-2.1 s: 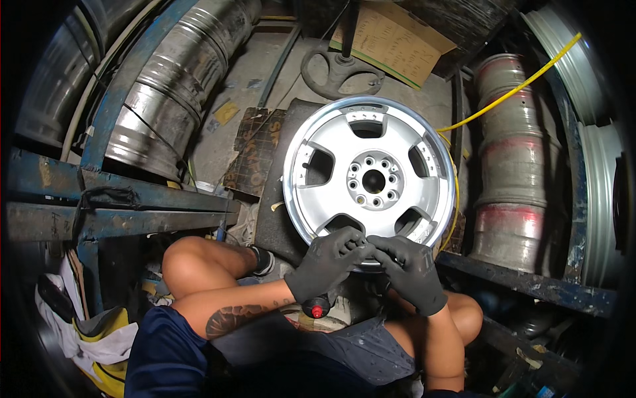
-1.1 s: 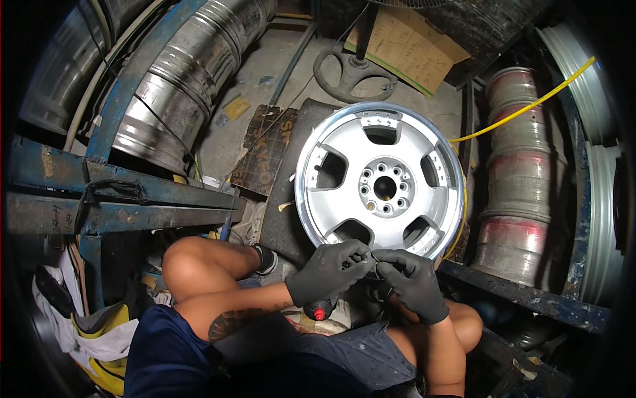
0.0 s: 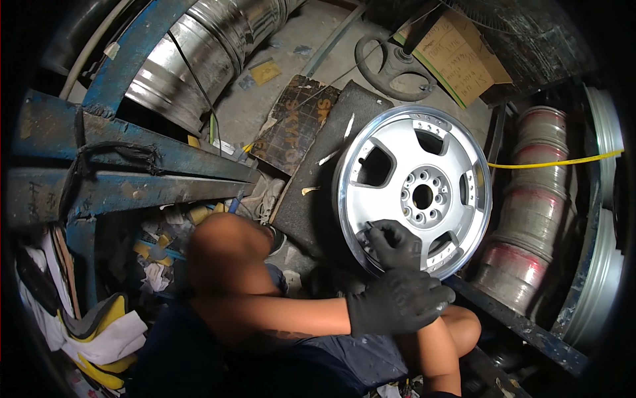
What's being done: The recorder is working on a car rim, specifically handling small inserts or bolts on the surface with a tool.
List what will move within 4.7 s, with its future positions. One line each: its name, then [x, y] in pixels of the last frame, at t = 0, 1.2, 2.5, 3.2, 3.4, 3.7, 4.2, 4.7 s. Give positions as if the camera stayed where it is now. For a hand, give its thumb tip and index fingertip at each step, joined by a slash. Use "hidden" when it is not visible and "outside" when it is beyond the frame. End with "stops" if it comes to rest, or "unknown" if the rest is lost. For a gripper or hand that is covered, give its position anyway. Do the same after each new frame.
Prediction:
left hand: [433, 311]/[450, 294] [434, 312]/[445, 298] [440, 312]/[454, 301] [444, 309]/[455, 294] [442, 309]/[453, 295] [439, 311]/[451, 300] [440, 314]/[457, 301] [432, 326]/[457, 316]
right hand: [377, 230]/[375, 227] [359, 229]/[364, 225] [361, 227]/[363, 223] [361, 219]/[362, 214] [363, 227]/[365, 222] [361, 225]/[365, 221] [369, 222]/[373, 220] [373, 236]/[373, 217]

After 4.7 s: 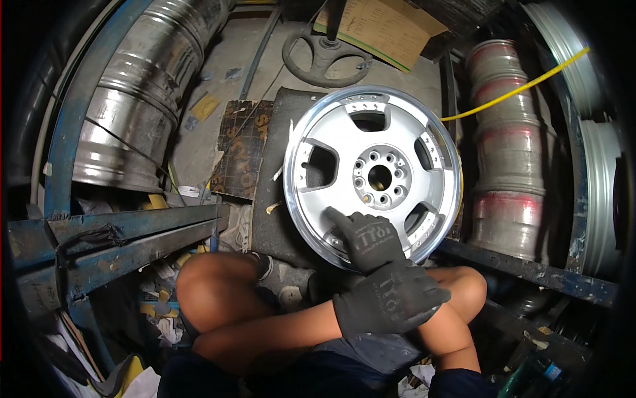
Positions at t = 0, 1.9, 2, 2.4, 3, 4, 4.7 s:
left hand: [425, 308]/[448, 291] [423, 294]/[435, 281] [423, 291]/[436, 276] [418, 297]/[433, 284] [418, 301]/[435, 285] [437, 298]/[442, 286] [440, 294]/[443, 280]
right hand: [342, 234]/[336, 214] [337, 231]/[321, 210] [336, 230]/[320, 209] [334, 233]/[318, 215] [338, 239]/[323, 221] [331, 227]/[331, 219] [334, 223]/[338, 221]

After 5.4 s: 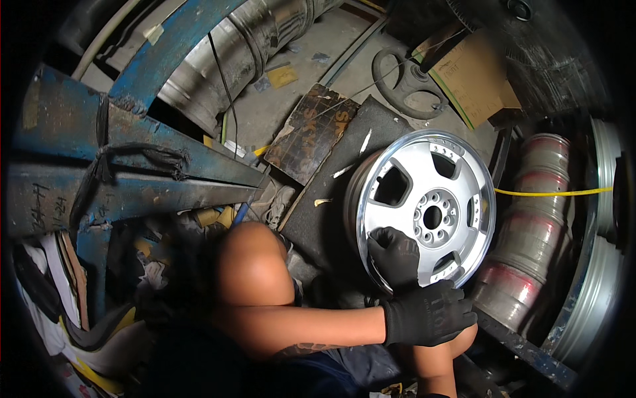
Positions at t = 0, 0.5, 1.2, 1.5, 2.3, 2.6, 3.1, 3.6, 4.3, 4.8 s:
silver five-spoke car rim: [432, 217] [432, 217] [432, 217] [432, 217] [432, 217] [432, 217] [432, 219] [427, 222] [430, 238] [432, 237]
small blade with yellow tape: hidden hidden hidden hidden [413, 236] [436, 246] [450, 230] [455, 211] [425, 272] hidden
left hand: [454, 331]/[460, 321] [452, 332]/[455, 324] [451, 331]/[454, 324] [450, 333]/[453, 325] [446, 329]/[464, 318] [421, 292]/[427, 281] [405, 226]/[407, 188] [404, 252]/[400, 229] [412, 318]/[406, 310] [397, 347]/[399, 345]
right hand: [373, 240]/[375, 240] [374, 238]/[378, 237] [372, 235]/[376, 236] [373, 236]/[377, 237] [413, 241]/[416, 241] [436, 251]/[441, 251] [446, 231]/[443, 231] [450, 210]/[449, 209] [425, 282]/[427, 270] [397, 296]/[391, 279]

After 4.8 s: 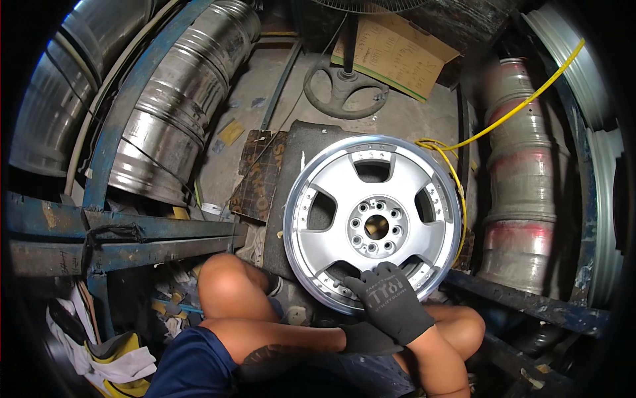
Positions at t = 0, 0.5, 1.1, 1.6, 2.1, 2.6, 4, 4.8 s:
small blade with yellow tape: hidden hidden hidden [396, 248] [419, 211] [428, 181] hidden [354, 279]
left hand: [393, 349]/[400, 345] [397, 345]/[400, 339] [396, 342]/[398, 336] [347, 246]/[327, 243] [354, 247]/[342, 240] [380, 266]/[372, 272] [386, 346]/[387, 336] [381, 343]/[386, 337]
right hand: [364, 296]/[352, 281] [363, 294]/[351, 281] [369, 285]/[363, 272] [403, 248]/[398, 248] [421, 216]/[417, 207] [431, 187]/[424, 182] [364, 291]/[355, 278] [365, 286]/[359, 274]

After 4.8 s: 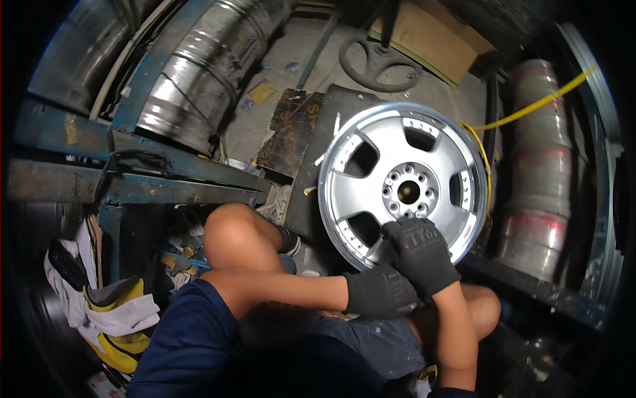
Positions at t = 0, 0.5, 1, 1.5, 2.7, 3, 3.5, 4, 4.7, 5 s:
small blade with yellow tape: [384, 237] hidden hidden hidden [480, 231] [478, 222] [458, 208] [463, 213] [457, 206] [468, 203]
left hand: [402, 308]/[407, 302] [330, 217]/[342, 205] [319, 189]/[325, 187] [332, 217]/[344, 209] [398, 264]/[429, 233] [396, 264]/[430, 236] [401, 260]/[435, 238] [399, 259]/[432, 238] [405, 263]/[437, 246] [399, 254]/[422, 219]
right hand: [393, 245]/[389, 232] [404, 237]/[406, 230] [422, 239]/[420, 227] [437, 247]/[433, 240] [488, 236]/[486, 217] [483, 228]/[481, 212] [464, 214]/[461, 195] [467, 217]/[464, 202] [464, 208]/[458, 196] [473, 208]/[468, 198]

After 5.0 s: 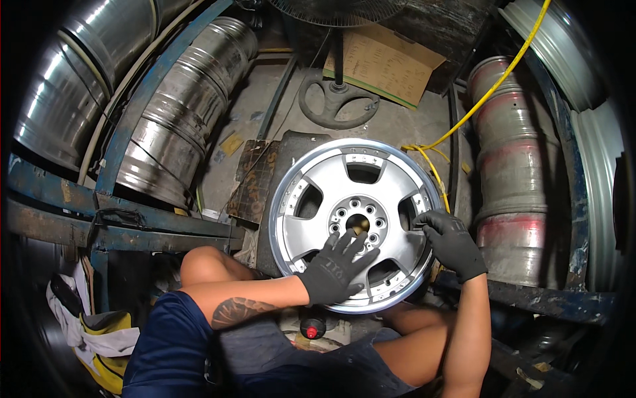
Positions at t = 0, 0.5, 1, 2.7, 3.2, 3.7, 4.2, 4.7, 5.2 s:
small blade with yellow tape: [418, 227] [400, 247] [399, 245] [391, 258] [387, 255] [355, 264] [359, 258] [389, 305] [411, 300]
left hand: [357, 286]/[375, 250] [340, 219]/[329, 182] [338, 202]/[317, 173] [352, 286]/[348, 242] [349, 323]/[364, 302] [351, 337]/[353, 312] [357, 275]/[360, 275] [368, 320]/[379, 307] [382, 322]/[398, 303]
right hand: [424, 231]/[419, 222] [404, 248]/[401, 241] [403, 247]/[400, 241] [395, 255]/[383, 261] [387, 255]/[379, 258] [362, 263]/[360, 260] [367, 242]/[363, 233] [295, 258]/[304, 217] [290, 229]/[306, 209]

